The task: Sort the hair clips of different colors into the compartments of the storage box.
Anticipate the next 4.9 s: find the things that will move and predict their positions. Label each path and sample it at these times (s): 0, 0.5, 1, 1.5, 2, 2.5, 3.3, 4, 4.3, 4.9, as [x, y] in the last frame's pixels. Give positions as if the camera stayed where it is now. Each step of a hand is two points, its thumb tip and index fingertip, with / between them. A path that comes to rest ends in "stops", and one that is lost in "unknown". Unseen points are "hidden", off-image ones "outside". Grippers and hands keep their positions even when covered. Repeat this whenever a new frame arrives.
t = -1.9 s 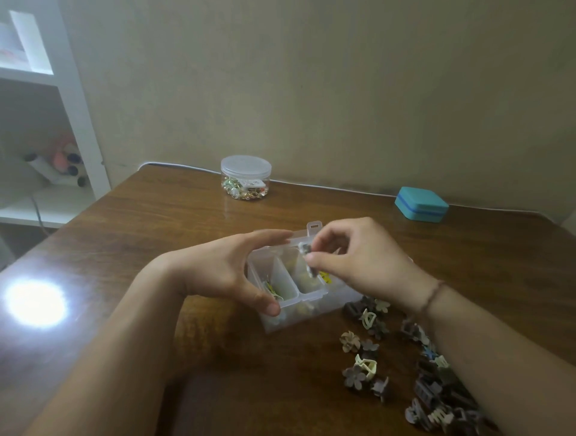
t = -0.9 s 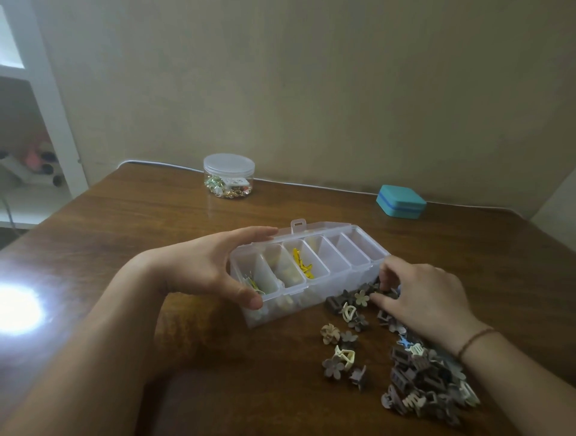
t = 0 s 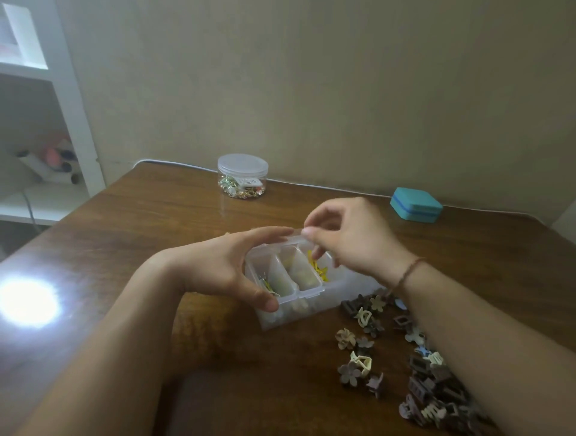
small light blue hair clip: [421, 296] [421, 296] [425, 268] hidden hidden hidden hidden hidden hidden hidden
silver-backed hair clip: hidden hidden hidden hidden hidden [418, 290] [293, 277] stops
thin yellow hair clip: hidden [423, 303] [423, 303] [423, 303] [423, 303] [423, 303] [423, 303] [424, 290] hidden hidden
right hand: [304, 231]/[307, 230] [434, 307]/[419, 287] [423, 278]/[419, 264] [348, 237]/[343, 226] [424, 279]/[423, 270] [425, 299]/[422, 286] [375, 241]/[374, 236] [427, 296]/[423, 282] [347, 262]/[353, 246] [403, 278]/[400, 273]

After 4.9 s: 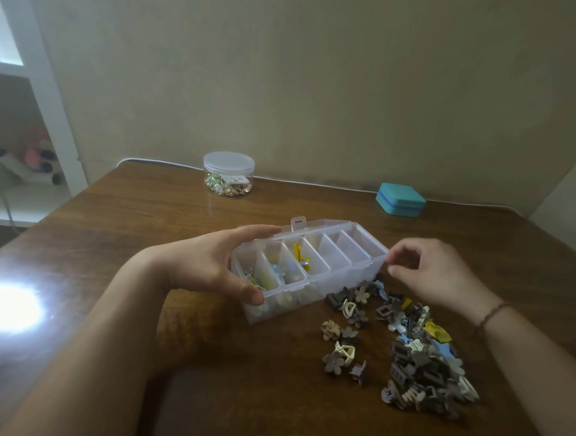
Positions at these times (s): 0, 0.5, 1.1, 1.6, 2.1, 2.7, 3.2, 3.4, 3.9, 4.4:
blue oval hair clip: [382, 291] [379, 286] [298, 262] [283, 269] stops
left hand: [262, 302]/[285, 227] [262, 304]/[285, 229] [262, 302]/[284, 228] [261, 302]/[277, 214] [262, 301]/[283, 220] stops
right hand: [386, 270]/[383, 265] [375, 291]/[378, 273] [301, 254]/[287, 243] [305, 232]/[301, 226] [408, 301]/[392, 285] [402, 293]/[394, 279] [287, 241]/[288, 234] [334, 225]/[333, 219] [392, 302]/[380, 284] [404, 287]/[395, 280]

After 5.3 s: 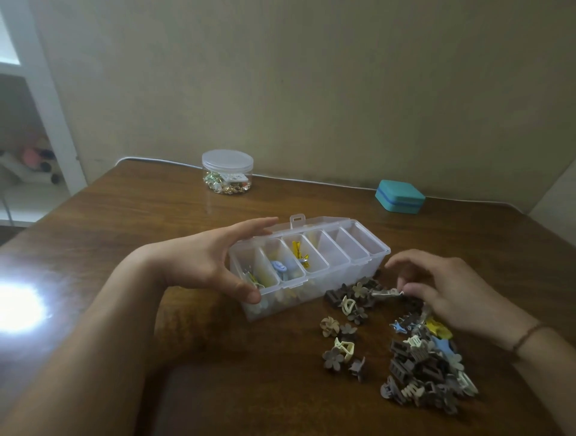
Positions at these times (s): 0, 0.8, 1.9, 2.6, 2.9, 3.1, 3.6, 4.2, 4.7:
clear compartment storage box: [308, 267] [306, 267] [321, 270] [318, 270] [323, 270] [321, 269] [318, 270] [322, 270] [325, 271]
long pale green hair clip: [425, 312] [425, 312] [364, 267] [267, 277] [267, 277] [267, 277] [267, 277] hidden hidden
blue snowflake hair clip: [398, 326] [398, 326] [398, 326] [398, 326] [398, 326] [394, 318] [309, 255] hidden hidden
left hand: [258, 300]/[281, 218] [256, 303]/[281, 216] [272, 304]/[294, 221] [274, 304]/[287, 204] [274, 305]/[289, 205] [273, 304]/[287, 205] [273, 304]/[287, 207] [272, 302]/[287, 206] [275, 306]/[290, 208]
right hand: [401, 288]/[382, 269] [377, 238]/[366, 225] [379, 255]/[372, 234] [390, 270]/[383, 266] [401, 313]/[390, 304] [397, 314]/[390, 307] [306, 259]/[310, 240] [453, 319]/[433, 306] [444, 334]/[430, 317]

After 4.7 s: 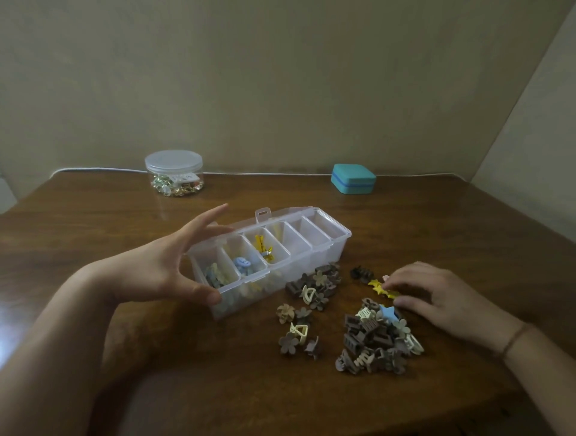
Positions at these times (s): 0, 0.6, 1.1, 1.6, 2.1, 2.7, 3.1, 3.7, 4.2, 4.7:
wide yellow hair clip: [392, 293] [246, 243] [200, 260] stops
yellow star hair clip: [377, 286] [377, 286] [377, 286] [375, 277] [233, 260] hidden hidden hidden hidden hidden
blue star hair clip: [388, 313] [388, 313] [388, 313] [388, 313] [388, 313] [388, 313] [388, 313] [390, 280] [255, 274] [255, 274]
left hand: [220, 302]/[231, 203] [219, 301]/[231, 204] [220, 298]/[232, 204] [221, 286]/[236, 206] [227, 282]/[233, 205] [222, 273]/[230, 205] [225, 275]/[234, 208] [226, 272]/[234, 207] stops
right hand: [392, 302]/[378, 289] [247, 234]/[248, 222] [343, 247]/[335, 240] [376, 279]/[365, 273] [249, 244]/[241, 237] [376, 322]/[357, 319] [404, 297]/[388, 276] [391, 290]/[385, 281] [278, 229]/[273, 227] [389, 309]/[371, 300]

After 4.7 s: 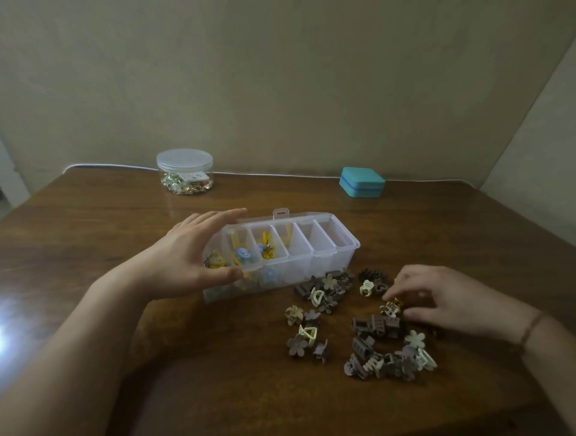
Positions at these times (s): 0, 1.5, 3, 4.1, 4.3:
clear compartment storage box: [280, 256] [267, 247] [286, 250] [291, 258] [294, 258]
yellow star-outline hair clip: [395, 302] [269, 260] stops
dark brown claw clip: [369, 276] [369, 276] [360, 246] hidden hidden
left hand: [241, 272]/[250, 208] [223, 262]/[231, 201] [251, 272]/[251, 210] [259, 279]/[262, 217] [262, 281]/[264, 216]
right hand: [399, 314]/[381, 304] [322, 202]/[315, 198] [354, 251]/[351, 245] [353, 285]/[329, 273] [359, 294]/[349, 281]

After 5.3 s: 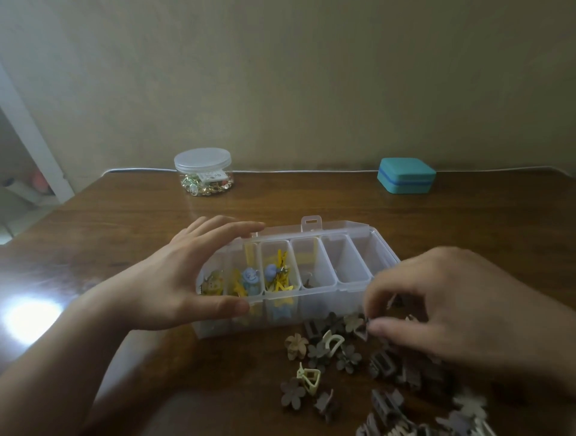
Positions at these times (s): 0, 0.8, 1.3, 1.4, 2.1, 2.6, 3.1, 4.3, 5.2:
brown rectangular claw clip: [371, 325] [307, 276] [307, 276] [307, 276] [307, 276] [307, 276] hidden hidden hidden
cream arch claw clip: [333, 343] [333, 343] [333, 343] [328, 342] [310, 246] [303, 270] hidden hidden hidden
dark gray claw clip: [315, 329] [315, 329] [315, 329] [315, 329] [315, 329] [315, 336] [307, 261] [299, 262] hidden
cream triangular claw clip: [309, 378] [309, 378] [309, 378] [309, 378] [309, 378] [309, 378] [309, 378] [309, 378] [308, 258]
right hand: [355, 332]/[350, 311] [328, 353]/[319, 328] [325, 297]/[321, 297] [328, 342]/[314, 331] [315, 259]/[311, 244] [331, 349]/[315, 343] [306, 277]/[298, 259] [322, 285]/[313, 272] [309, 251]/[313, 248]

